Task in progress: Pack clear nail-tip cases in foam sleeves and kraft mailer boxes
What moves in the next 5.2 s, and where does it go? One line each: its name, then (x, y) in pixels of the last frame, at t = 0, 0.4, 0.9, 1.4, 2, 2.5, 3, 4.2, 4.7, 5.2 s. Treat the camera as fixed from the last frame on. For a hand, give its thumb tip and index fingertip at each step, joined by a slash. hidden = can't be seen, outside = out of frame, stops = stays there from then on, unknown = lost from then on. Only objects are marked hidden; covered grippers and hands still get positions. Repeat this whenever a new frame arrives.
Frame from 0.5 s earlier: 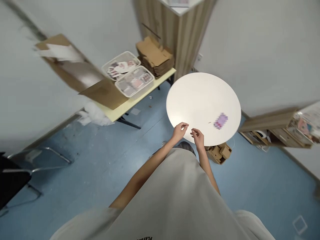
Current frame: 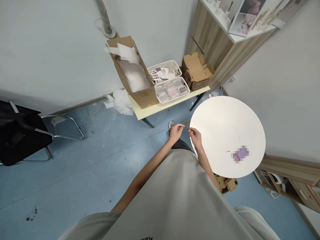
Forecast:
clear plastic nail-tip case: hidden (168, 84) (168, 86) (167, 86) (175, 75) (188, 100) (202, 119) (198, 120) (201, 120) (226, 131)
left hand: (182, 127)/(185, 127) (171, 103)/(169, 99) (171, 95)/(164, 91) (170, 93)/(164, 91) (172, 82)/(168, 81) (186, 103)/(186, 105) (196, 118)/(198, 121) (193, 126)/(199, 124) (201, 119)/(201, 123) (222, 128)/(217, 127)
right hand: (189, 129)/(188, 129) (179, 100)/(178, 101) (171, 89)/(172, 90) (169, 88)/(169, 89) (179, 77)/(180, 80) (192, 105)/(193, 106) (204, 125)/(205, 124) (191, 123)/(196, 123) (197, 124)/(199, 122) (225, 135)/(221, 135)

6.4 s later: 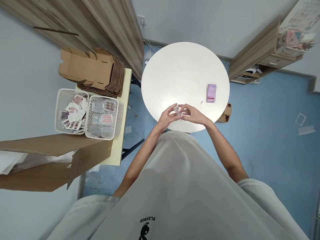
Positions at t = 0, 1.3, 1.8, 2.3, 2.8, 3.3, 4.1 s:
clear plastic nail-tip case: (178, 111) (152, 120) (146, 116) (141, 117) (141, 116) (143, 117) (146, 118)
left hand: (181, 117)/(178, 104) (154, 127)/(159, 112) (147, 122)/(150, 106) (138, 124)/(145, 104) (137, 123)/(144, 106) (131, 114)/(147, 107) (135, 115)/(150, 109)
right hand: (179, 119)/(182, 112) (155, 129)/(149, 110) (148, 125)/(142, 100) (145, 124)/(145, 100) (148, 100)/(153, 93) (151, 101)/(155, 91) (154, 102)/(158, 92)

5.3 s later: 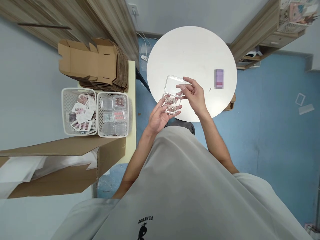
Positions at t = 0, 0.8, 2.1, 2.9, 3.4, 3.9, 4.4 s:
left hand: (168, 105)/(171, 95) (169, 107)/(172, 95) (162, 99)/(172, 96) (166, 99)/(163, 90) (170, 99)/(166, 91) (171, 101)/(169, 90) (163, 98)/(161, 91)
right hand: (182, 86)/(180, 76) (183, 85)/(181, 77) (177, 87)/(176, 80) (178, 91)/(176, 93) (179, 91)/(176, 92) (171, 98)/(170, 92) (181, 93)/(178, 94)

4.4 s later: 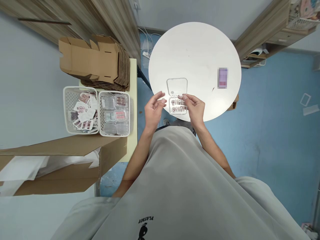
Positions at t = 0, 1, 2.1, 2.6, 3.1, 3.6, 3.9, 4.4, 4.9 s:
clear plastic nail-tip case: (178, 105) (178, 107) (172, 109) (174, 112) (171, 107) (176, 99) (176, 97) (165, 86) (166, 85)
left hand: (166, 99)/(164, 92) (173, 104)/(171, 94) (164, 97)/(174, 95) (163, 96)/(181, 101) (174, 103)/(174, 95) (175, 101)/(176, 103) (176, 103)/(173, 108) (166, 88)/(165, 94) (166, 87)/(166, 92)
right hand: (184, 95)/(181, 95) (184, 97)/(182, 93) (181, 103)/(179, 97) (184, 98)/(182, 92) (183, 105)/(182, 103) (179, 104)/(180, 108) (178, 102)/(179, 107) (189, 97)/(187, 98) (211, 97)/(206, 100)

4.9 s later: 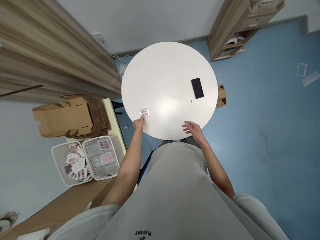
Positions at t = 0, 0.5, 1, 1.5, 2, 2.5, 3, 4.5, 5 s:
white foam wrapping sheet: (33, 235) (33, 235) (33, 235) (33, 235) (33, 235) outside outside (174, 120) (173, 114)
left hand: (145, 115)/(147, 119) (202, 91)/(197, 87) (183, 108)/(180, 106) (143, 157)/(139, 149) outside outside outside (160, 108)/(159, 112) (164, 115)/(165, 119)
right hand: (185, 122)/(184, 122) (192, 89)/(193, 85) (190, 95)/(191, 88) (142, 148)/(134, 134) outside outside outside (184, 111)/(184, 117) (179, 106)/(181, 111)

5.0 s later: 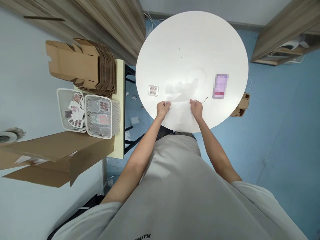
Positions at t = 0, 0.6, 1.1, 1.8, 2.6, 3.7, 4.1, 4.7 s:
clear plastic nail-tip case: (153, 91) (153, 91) (153, 91) (173, 109) (172, 109) (171, 109) (175, 114) (177, 115)
white foam wrapping sheet: (181, 104) (178, 102) (179, 102) (181, 103) (178, 98) (172, 98) (176, 99) (178, 101)
left hand: (171, 102)/(170, 105) (167, 106)/(167, 108) (157, 94)/(156, 87) (176, 111)/(175, 104) (173, 108)/(173, 104) (167, 107)/(166, 107) (172, 108)/(169, 112) (175, 110)/(172, 114)
right hand: (190, 98)/(190, 105) (188, 97)/(190, 103) (188, 111)/(190, 114) (190, 114)/(190, 116) (178, 111)/(179, 114) (173, 107)/(176, 110) (175, 109)/(179, 113) (177, 111)/(181, 115)

